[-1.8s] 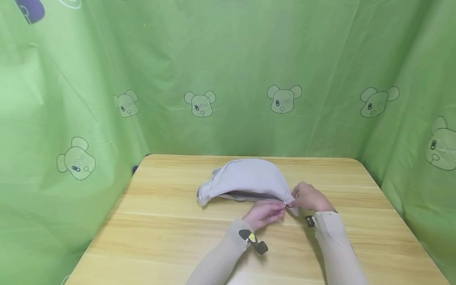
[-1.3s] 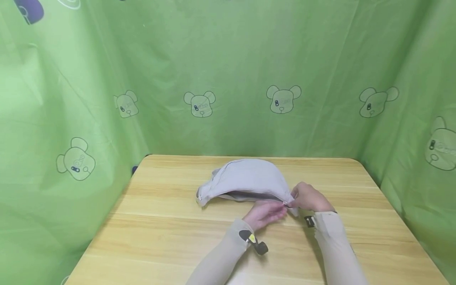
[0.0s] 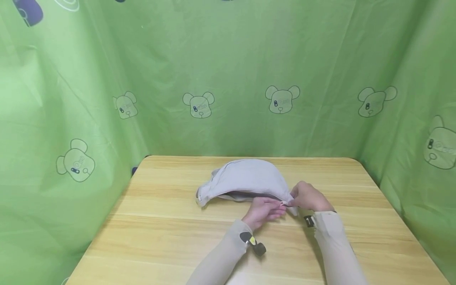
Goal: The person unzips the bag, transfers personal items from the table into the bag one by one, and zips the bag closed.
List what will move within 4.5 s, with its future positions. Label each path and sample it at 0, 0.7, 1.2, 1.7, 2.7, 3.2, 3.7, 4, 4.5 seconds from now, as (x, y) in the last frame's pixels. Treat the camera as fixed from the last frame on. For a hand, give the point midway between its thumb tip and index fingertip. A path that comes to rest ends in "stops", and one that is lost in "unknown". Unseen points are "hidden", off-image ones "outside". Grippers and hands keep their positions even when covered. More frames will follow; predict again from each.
left hand: (293, 203) (291, 202) (291, 201) (288, 200) (284, 201) stops

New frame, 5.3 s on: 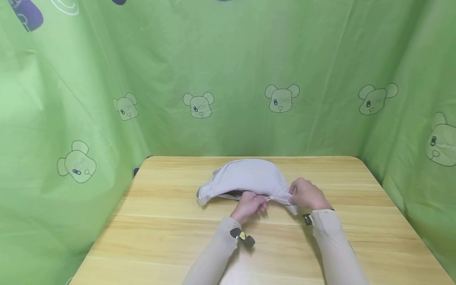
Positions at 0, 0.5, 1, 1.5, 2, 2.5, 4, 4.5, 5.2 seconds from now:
left hand: (279, 200) (277, 200) (275, 199) (272, 198) stops

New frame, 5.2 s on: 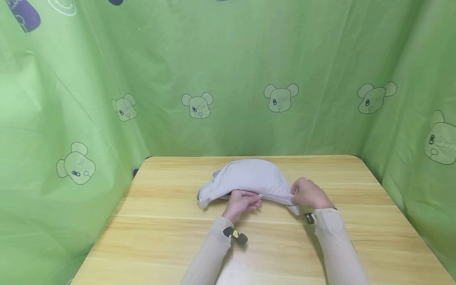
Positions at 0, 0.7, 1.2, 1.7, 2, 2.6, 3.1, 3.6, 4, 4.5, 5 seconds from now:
left hand: (270, 197) (269, 197) (264, 196) (262, 196) (260, 196) (257, 196) (255, 196) (249, 194) stops

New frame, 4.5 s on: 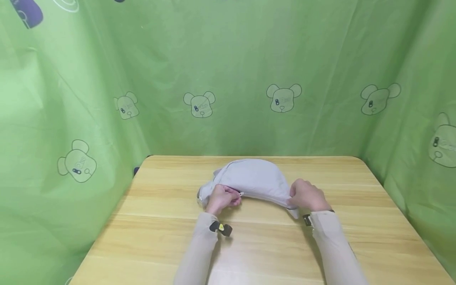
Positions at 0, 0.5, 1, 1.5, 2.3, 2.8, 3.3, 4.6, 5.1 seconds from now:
left hand: (250, 195) (250, 195) (250, 196) (247, 196) (244, 196) (241, 195) stops

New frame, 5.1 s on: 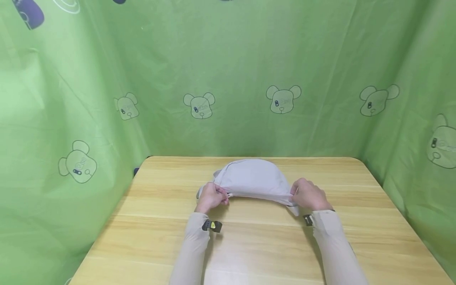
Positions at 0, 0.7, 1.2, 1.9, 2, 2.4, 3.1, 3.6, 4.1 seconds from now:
left hand: (238, 195) (233, 197) (229, 197) (226, 197) (226, 198) (224, 198) (220, 199) stops

